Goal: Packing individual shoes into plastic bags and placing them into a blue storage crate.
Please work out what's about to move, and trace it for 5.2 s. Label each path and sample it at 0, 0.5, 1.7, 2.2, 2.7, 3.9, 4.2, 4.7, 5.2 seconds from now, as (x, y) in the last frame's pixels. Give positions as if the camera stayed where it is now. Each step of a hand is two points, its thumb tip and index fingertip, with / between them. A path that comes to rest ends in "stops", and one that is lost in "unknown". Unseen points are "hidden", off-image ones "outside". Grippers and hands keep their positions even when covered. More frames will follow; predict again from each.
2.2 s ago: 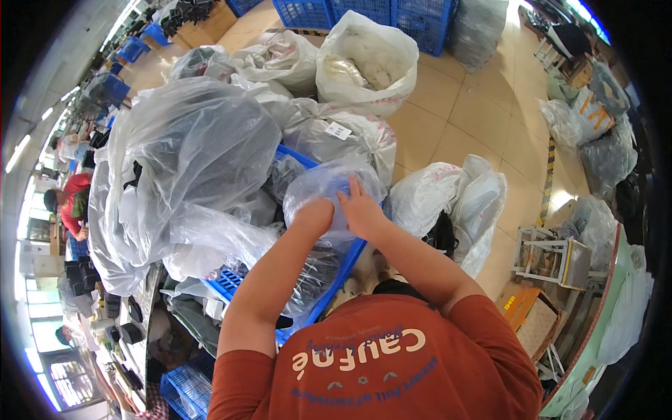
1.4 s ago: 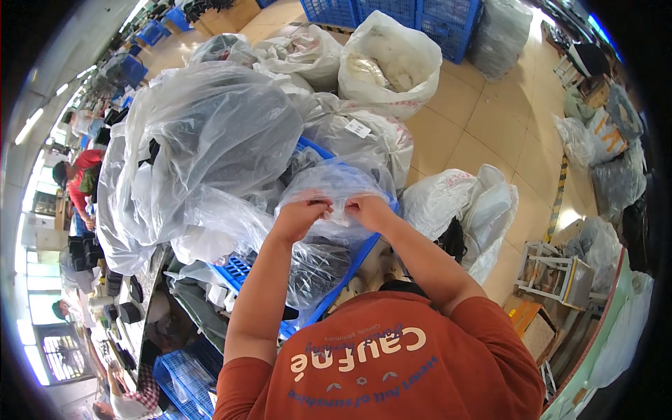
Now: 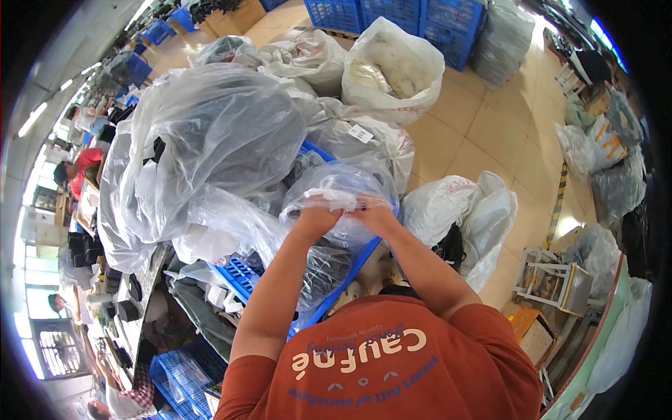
large clear plastic bag with white contents: (339, 195) (341, 202) (344, 202) (346, 206) stops
small clear plastic pouch: hidden hidden hidden hidden hidden (343, 239) (345, 244) (320, 263) (300, 254)
left hand: (332, 208)/(332, 204) (318, 198)/(318, 198) (344, 200)/(349, 183) (352, 202)/(354, 198) (344, 199)/(340, 200) (319, 210)/(326, 211) (322, 255)/(328, 252) (286, 266)/(289, 246) (279, 259)/(278, 249)
right hand: (350, 217)/(352, 209) (359, 221)/(363, 217) (389, 268)/(391, 262) (382, 278)/(391, 272) (367, 230)/(375, 218) (364, 246)/(359, 220) (372, 250)/(368, 242) (352, 259)/(355, 262) (345, 266)/(341, 268)

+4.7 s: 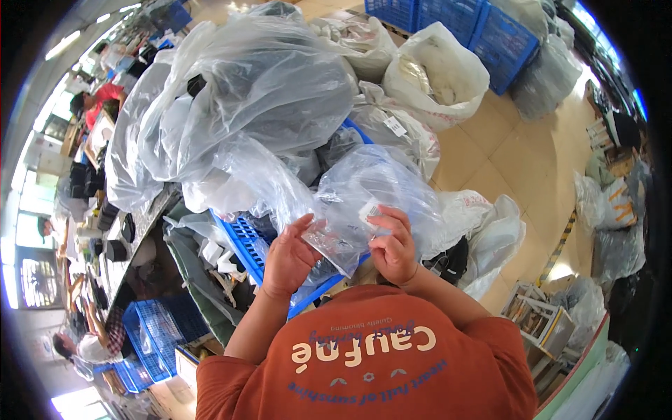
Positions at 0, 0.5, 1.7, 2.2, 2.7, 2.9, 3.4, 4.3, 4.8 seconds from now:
small clear plastic pouch: (339, 239) (321, 226) (304, 214) (313, 240) (304, 240) (304, 245) (285, 236) (267, 244) (270, 246)
left hand: (304, 236)/(310, 216) (297, 227)/(298, 217) (285, 207)/(286, 205) (308, 233)/(304, 234) (285, 240)/(281, 239) (299, 252)/(299, 242) (268, 259)/(266, 229) (266, 251)/(266, 242) (276, 252)/(272, 250)
right hand: (371, 243)/(376, 247) (362, 249)/(360, 249) (338, 214)/(345, 194) (310, 225)/(313, 227) (313, 233)/(319, 235) (305, 238)/(311, 240) (306, 228)/(307, 218) (287, 241)/(292, 245) (286, 255)/(289, 255)

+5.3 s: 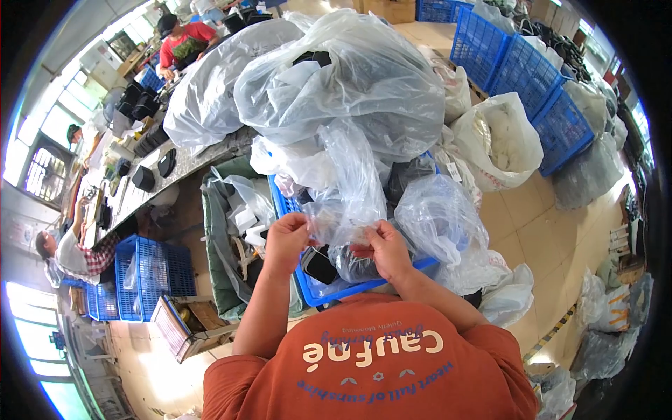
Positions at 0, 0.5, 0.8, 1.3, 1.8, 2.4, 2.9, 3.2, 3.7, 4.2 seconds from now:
small clear plastic pouch: (338, 226) (376, 248) (390, 247) (377, 244) (371, 249) (375, 251) (373, 255) (370, 262) (370, 268) (373, 268)
left hand: (316, 227)/(316, 227) (337, 235)/(338, 237) (348, 229)/(345, 224) (369, 246)/(367, 224) (361, 258)/(373, 221) (353, 243)/(352, 235) (359, 246)/(358, 236) (362, 259)/(363, 250) (362, 264)/(360, 259) (360, 262)/(359, 258)
right hand: (365, 230)/(362, 234) (423, 254)/(421, 246) (440, 265)/(439, 256) (398, 268)/(400, 256) (390, 256)/(390, 233) (401, 238)/(402, 236) (394, 242)/(399, 232) (379, 259)/(383, 256) (375, 263)/(381, 260) (387, 263)/(392, 261)

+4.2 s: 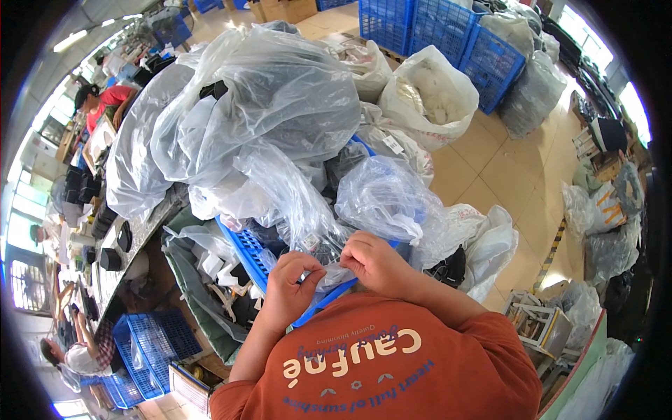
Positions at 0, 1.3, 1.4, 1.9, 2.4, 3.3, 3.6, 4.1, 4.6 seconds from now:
large clear plastic bag with white contents: (388, 199) (393, 197) (384, 194) (369, 201) (380, 165) (385, 165) (376, 192) (375, 201) (390, 182)
left hand: (318, 274)/(314, 271) (389, 210)/(391, 205) (391, 207)/(390, 203) (373, 210)/(368, 201) (339, 212)/(323, 174) (394, 191)/(409, 180) (348, 171)/(351, 172) (322, 115)/(333, 112) (311, 177)/(305, 164)
right hand: (345, 265)/(349, 261) (431, 215)/(436, 203) (431, 216)/(434, 212) (429, 228)/(459, 173) (405, 164)/(400, 160) (365, 186)/(369, 167) (368, 198)/(367, 173) (362, 179)/(363, 162) (379, 168)/(377, 160)

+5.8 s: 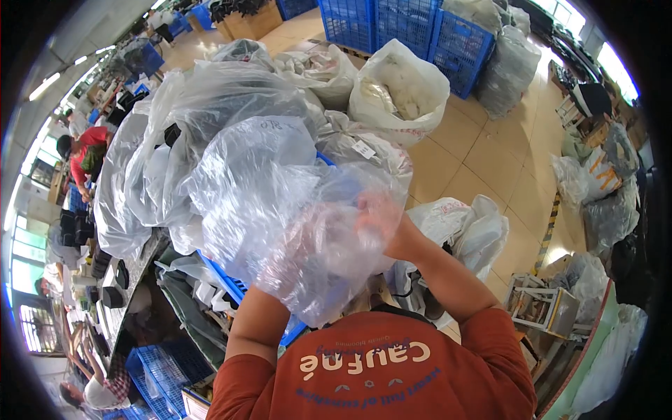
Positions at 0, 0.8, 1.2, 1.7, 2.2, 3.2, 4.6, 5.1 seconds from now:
large clear plastic bag with white contents: (299, 215) (312, 222) (339, 215) (330, 213) (332, 212) (358, 212) (312, 195) (321, 180)
left hand: (321, 213)/(323, 198) (350, 231)/(341, 216) (363, 232)/(362, 219) (349, 233)/(346, 219) (357, 239)/(355, 231) (352, 254)/(351, 235) (304, 209)/(283, 168) (328, 181)/(325, 161)
right hand: (362, 239)/(353, 232) (380, 222)/(380, 214) (377, 228)/(381, 216) (358, 237)/(360, 222) (349, 251)/(346, 233) (372, 209)/(363, 197) (344, 164)/(352, 152) (304, 246)/(303, 178)

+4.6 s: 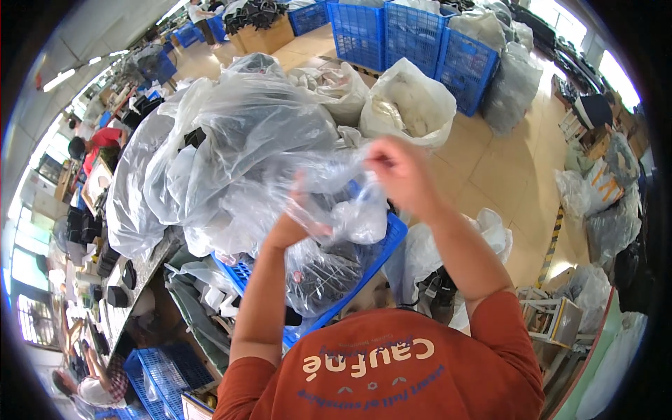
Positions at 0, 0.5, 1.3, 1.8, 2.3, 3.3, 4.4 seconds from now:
large clear plastic bag with white contents: (334, 199) (341, 187) (381, 171) (351, 215) hidden hidden hidden
clear plastic bag of dark shoe pieces: (318, 273) (318, 273) (315, 270) (310, 263) (325, 265) (366, 253) (328, 283)
left hand: (323, 215)/(304, 176) (347, 188)/(345, 170) (292, 236)/(264, 241) (315, 244)/(311, 229) (329, 273)/(324, 231) (294, 196)/(296, 182) (314, 226)/(313, 212)
right hand: (364, 172)/(372, 161) (321, 249)/(322, 187) (378, 169)/(374, 165) (325, 249)/(311, 237) (315, 251)/(310, 247) (397, 128)/(386, 125) (334, 198)/(330, 208)

